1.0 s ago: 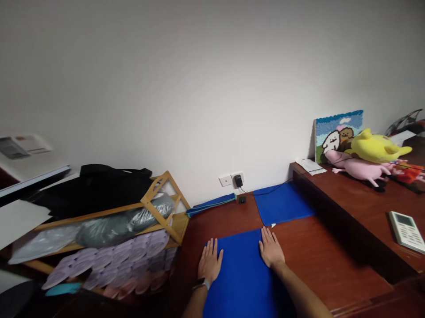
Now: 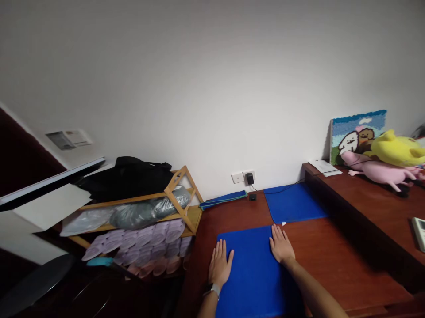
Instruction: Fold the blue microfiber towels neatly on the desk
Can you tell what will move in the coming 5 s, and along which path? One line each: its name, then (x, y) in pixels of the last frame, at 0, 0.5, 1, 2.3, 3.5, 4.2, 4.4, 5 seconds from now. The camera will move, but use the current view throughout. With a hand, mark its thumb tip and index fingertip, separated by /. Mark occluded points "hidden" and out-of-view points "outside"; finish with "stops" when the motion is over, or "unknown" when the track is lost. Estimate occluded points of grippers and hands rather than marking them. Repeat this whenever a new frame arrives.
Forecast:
left hand: (231, 250)/(223, 239) (232, 250)/(225, 238) (232, 248)/(225, 237) (231, 275)/(223, 258) (270, 281)/(263, 260) (229, 290)/(220, 271) (228, 288)/(220, 270) (268, 292)/(264, 267)
right hand: (270, 237)/(272, 226) (275, 248)/(277, 236) (276, 251)/(275, 237) (277, 260)/(277, 244) (280, 271)/(279, 253) (281, 281)/(281, 262) (282, 288)/(282, 267) (283, 288)/(281, 267)

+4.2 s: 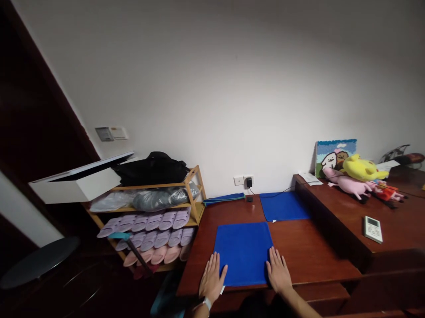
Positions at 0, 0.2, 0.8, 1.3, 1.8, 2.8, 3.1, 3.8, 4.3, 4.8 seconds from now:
left hand: (225, 265)/(218, 252) (225, 265)/(218, 252) (257, 267)/(255, 249) (239, 271)/(235, 255) (226, 275)/(222, 260) (253, 267)/(250, 251) (226, 267)/(221, 252) unknown
right hand: (267, 260)/(269, 249) (268, 265)/(269, 253) (269, 266)/(268, 253) (269, 265)/(269, 252) (269, 266)/(270, 253) (269, 267)/(269, 254) (269, 267)/(269, 253) (265, 250)/(267, 239) stops

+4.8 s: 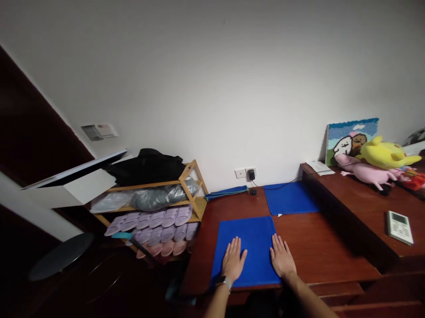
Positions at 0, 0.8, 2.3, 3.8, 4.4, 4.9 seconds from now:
left hand: (245, 251)/(240, 238) (228, 253)/(223, 240) (228, 242)/(223, 233) (232, 228)/(227, 220) (246, 231)/(243, 221) (230, 244)/(225, 233)
right hand: (271, 248)/(273, 236) (268, 234)/(270, 224) (267, 229)/(269, 220) stops

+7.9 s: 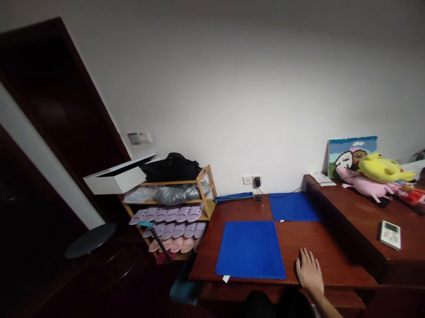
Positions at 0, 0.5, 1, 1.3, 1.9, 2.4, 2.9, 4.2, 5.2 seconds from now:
blue microfiber towel: (250, 247) (250, 247) (250, 247) (250, 247) (241, 248) (238, 245) stops
blue microfiber towel: (293, 207) (293, 207) (293, 207) (293, 207) (292, 206) (295, 214) (304, 240) (306, 247) (306, 247)

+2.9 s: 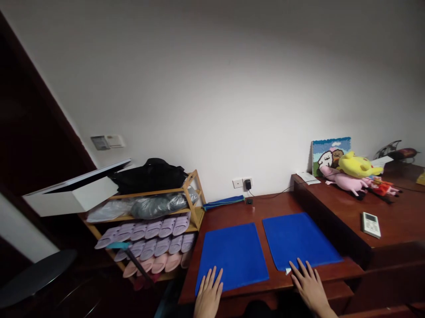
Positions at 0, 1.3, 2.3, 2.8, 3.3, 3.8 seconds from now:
left hand: (218, 283)/(221, 267) (224, 274)/(227, 257) (216, 240)/(213, 232) (253, 247)/(250, 234) (213, 260)/(207, 248) (214, 256)/(209, 247)
right hand: (294, 278)/(289, 263) (250, 234)/(253, 226) (251, 235)/(253, 227) (252, 237)/(253, 228) (251, 234)/(254, 226) (253, 259)/(256, 247)

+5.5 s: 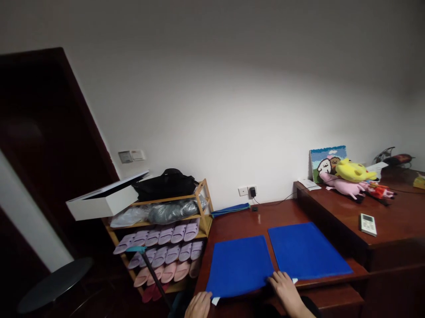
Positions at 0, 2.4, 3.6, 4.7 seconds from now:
blue microfiber towel: (240, 264) (303, 244) (303, 243) (287, 209)
right hand: (274, 284)/(266, 280) (349, 269)/(344, 267) (293, 264)/(292, 250) (282, 220)/(282, 215)

